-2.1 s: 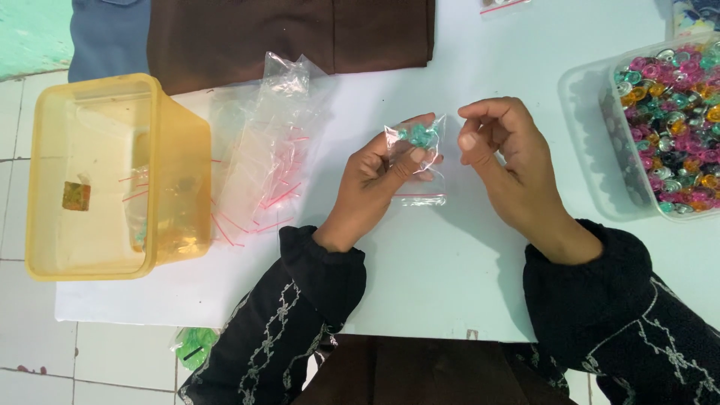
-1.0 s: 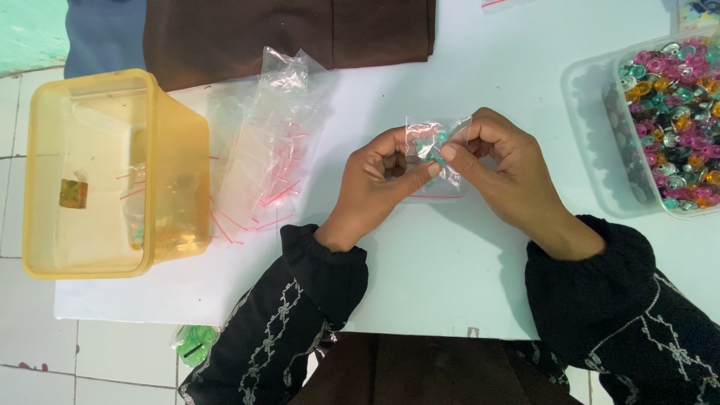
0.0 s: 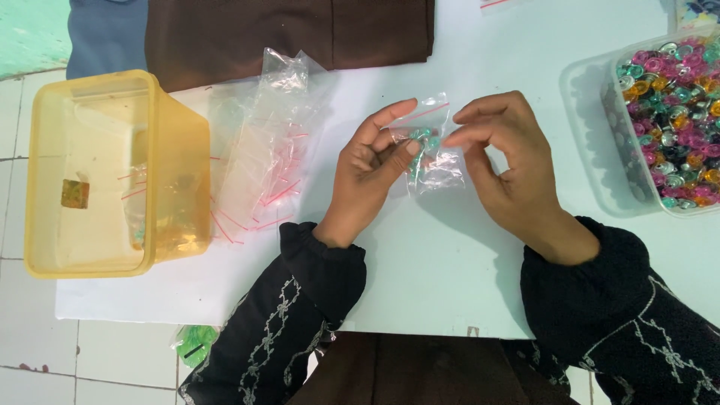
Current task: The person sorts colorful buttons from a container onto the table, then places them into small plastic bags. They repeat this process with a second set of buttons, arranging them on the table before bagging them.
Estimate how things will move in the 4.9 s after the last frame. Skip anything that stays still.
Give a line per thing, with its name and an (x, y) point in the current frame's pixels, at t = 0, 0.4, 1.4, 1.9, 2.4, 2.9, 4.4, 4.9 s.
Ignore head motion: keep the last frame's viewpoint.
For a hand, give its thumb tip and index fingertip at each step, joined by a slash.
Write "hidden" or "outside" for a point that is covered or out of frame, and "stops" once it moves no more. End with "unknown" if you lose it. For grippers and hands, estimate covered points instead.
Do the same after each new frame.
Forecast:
small zip bag of teal buttons: (428, 146) (431, 154) (81, 255) hidden hidden hidden hidden hidden
left hand: (415, 145)/(412, 105) (425, 159)/(409, 103) (54, 240)/outside (163, 227)/(133, 200) (607, 149)/(636, 118) (635, 147)/(667, 128) (651, 90)/(669, 88) (659, 98)/(665, 97)
right hand: (475, 143)/(446, 144) (447, 147)/(446, 137) (85, 240)/(80, 228) (317, 222)/(294, 197) outside (695, 121)/(671, 125) (714, 108)/(697, 94) (685, 117)/(676, 108)

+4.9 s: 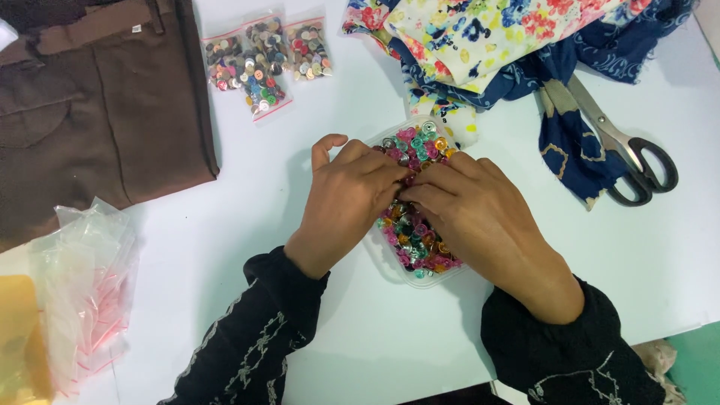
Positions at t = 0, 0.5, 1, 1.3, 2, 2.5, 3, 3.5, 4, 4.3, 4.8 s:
left hand: (401, 180)/(406, 177) (401, 175)/(417, 167) (386, 172)/(398, 160) (395, 181)/(393, 180) (381, 175)/(387, 183) (391, 177)/(391, 187) (394, 173)/(398, 176) (395, 154)/(403, 152) (393, 168)/(400, 161) (354, 207)/(357, 203) (232, 246)/(231, 246)
right hand: (415, 197)/(404, 192) (394, 221)/(376, 204) (411, 205)/(401, 194) (419, 195)/(410, 173) (419, 190)/(394, 185) (416, 193)/(401, 189) (418, 187)/(404, 176) (429, 161)/(419, 152) (443, 153)/(429, 145) (384, 206)/(363, 201) (265, 238)/(257, 233)

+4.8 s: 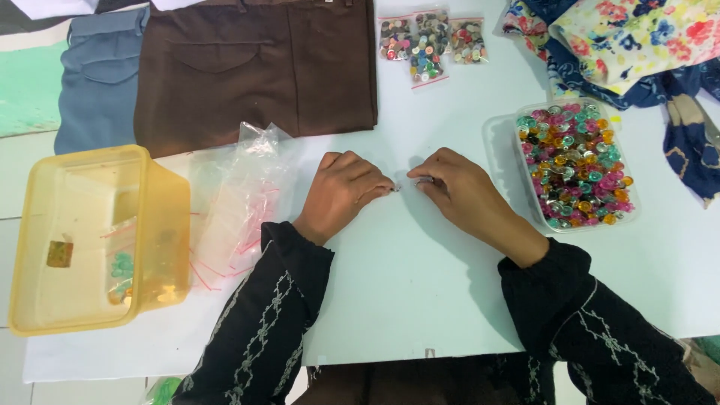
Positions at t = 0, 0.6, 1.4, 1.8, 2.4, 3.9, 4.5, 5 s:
clear silvery button: hidden (383, 187) (385, 187) (384, 189) (401, 191) (385, 189) stops
clear silvery button: (423, 180) (411, 176) (410, 186) (412, 186) (422, 198) hidden (412, 189) (412, 189)
clear silvery button: hidden hidden hidden hidden hidden hidden (429, 170) (383, 210)
dark-rimmed silvery button: hidden hidden hidden hidden hidden hidden (463, 196) (433, 197)
left hand: (389, 186)/(389, 185) (393, 198)/(397, 174) (397, 184)/(395, 182) (391, 188)/(392, 178) (409, 183)/(414, 170) (568, 162)/(568, 158) (429, 173)/(428, 172) (389, 213)/(385, 206)
right hand: (423, 183)/(414, 179) (419, 181)/(409, 170) (427, 188)/(420, 176) (424, 194)/(420, 188) (437, 203)/(435, 197) (585, 166)/(584, 151) (471, 196)/(465, 195) (404, 210)/(402, 207)

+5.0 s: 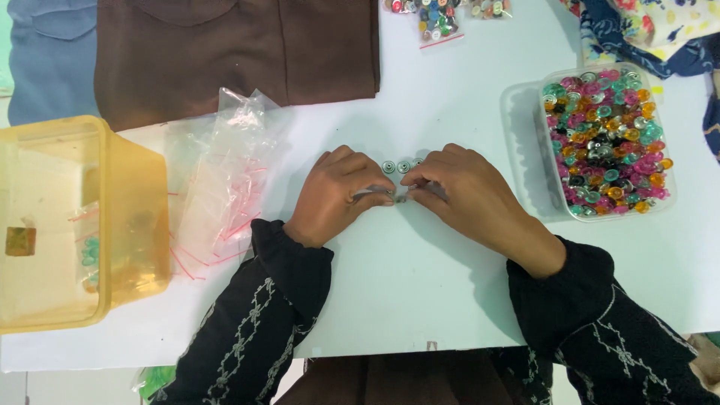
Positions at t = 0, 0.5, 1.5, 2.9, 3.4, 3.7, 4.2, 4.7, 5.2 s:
clear silvery button: (401, 199) (403, 197) (413, 198) (404, 182) stops
dark-rimmed silvery button: (447, 181) (418, 180) (422, 179) hidden hidden (425, 179) (425, 179) (416, 182) (418, 181)
small shiny metallic button: hidden hidden hidden (409, 200) (409, 203) (443, 161) (434, 171) stops
left hand: (395, 197)/(390, 189) (388, 175)/(384, 177) (413, 204)/(410, 185) (405, 187)/(404, 159) (396, 187)/(404, 161) (394, 187)/(401, 162) (390, 186)/(397, 161) stops
right hand: (412, 193)/(409, 190) (421, 175)/(418, 175) (416, 183)/(416, 178) (411, 206)/(410, 186) (410, 207)/(411, 200) (443, 162)/(452, 159) (438, 172)/(437, 170) (428, 184)/(425, 176) (426, 183)/(422, 165)

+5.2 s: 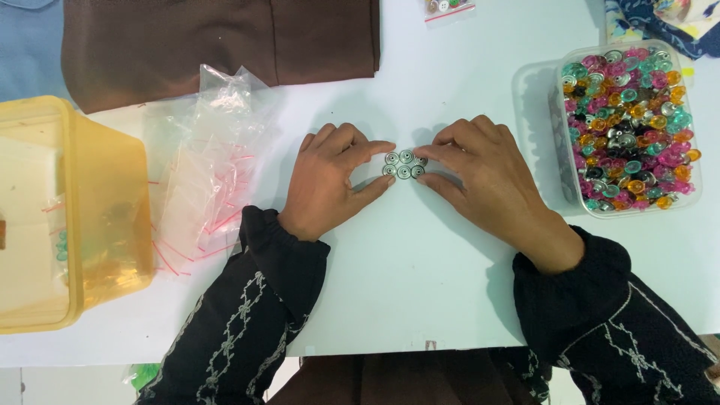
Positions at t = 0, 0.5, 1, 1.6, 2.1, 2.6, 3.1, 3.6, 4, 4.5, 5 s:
left hand: (387, 174)/(391, 150) (387, 171)/(392, 153) (385, 172)/(391, 150) (392, 172)/(390, 153) (395, 173)/(391, 160) (391, 177)/(385, 166) (396, 174)/(393, 157) (411, 180)/(402, 143) (409, 177)/(403, 142) (396, 171)/(401, 148) (393, 171)/(398, 145)
right hand: (426, 174)/(423, 154) (410, 181)/(407, 168) (416, 178)/(413, 158) (427, 175)/(421, 154) (413, 177)/(414, 165) (407, 182)/(394, 166) (429, 175)/(433, 163) (421, 174)/(417, 154) (422, 168)/(416, 154) (435, 154)/(423, 150) (427, 167)/(422, 145)

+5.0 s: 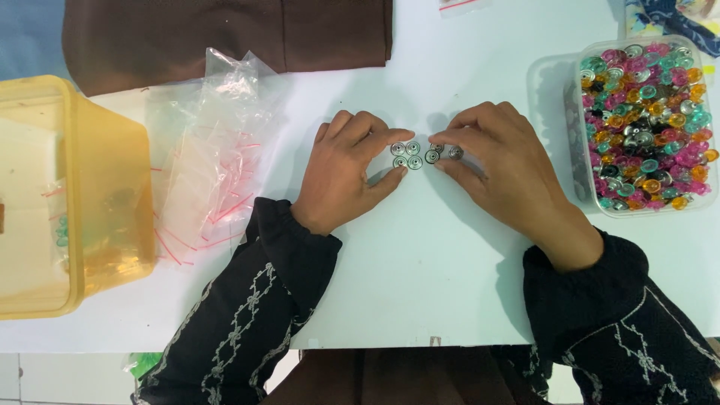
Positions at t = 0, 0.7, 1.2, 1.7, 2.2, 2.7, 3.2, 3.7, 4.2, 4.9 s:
small shiny metallic button: (454, 152) (446, 154) (444, 161) (448, 156) (445, 155) (442, 153) (442, 153) (448, 151) (520, 144) (654, 129)
left hand: (402, 163)/(409, 136) (404, 164)/(413, 141) (402, 163)/(409, 139) (403, 163)/(405, 140) (402, 163)/(404, 140) (398, 166)/(399, 133) (396, 167)/(399, 134) (392, 168)/(401, 138) (395, 166)/(404, 135) (581, 219)/(618, 186)
right hand: (437, 160)/(433, 137) (439, 157)/(429, 141) (437, 167)/(429, 154) (444, 162)/(434, 138) (444, 160)/(440, 146) (445, 160)/(438, 143) (444, 161)/(439, 142) (448, 153)/(449, 147) (445, 150)/(451, 153) (669, 126)/(667, 115)

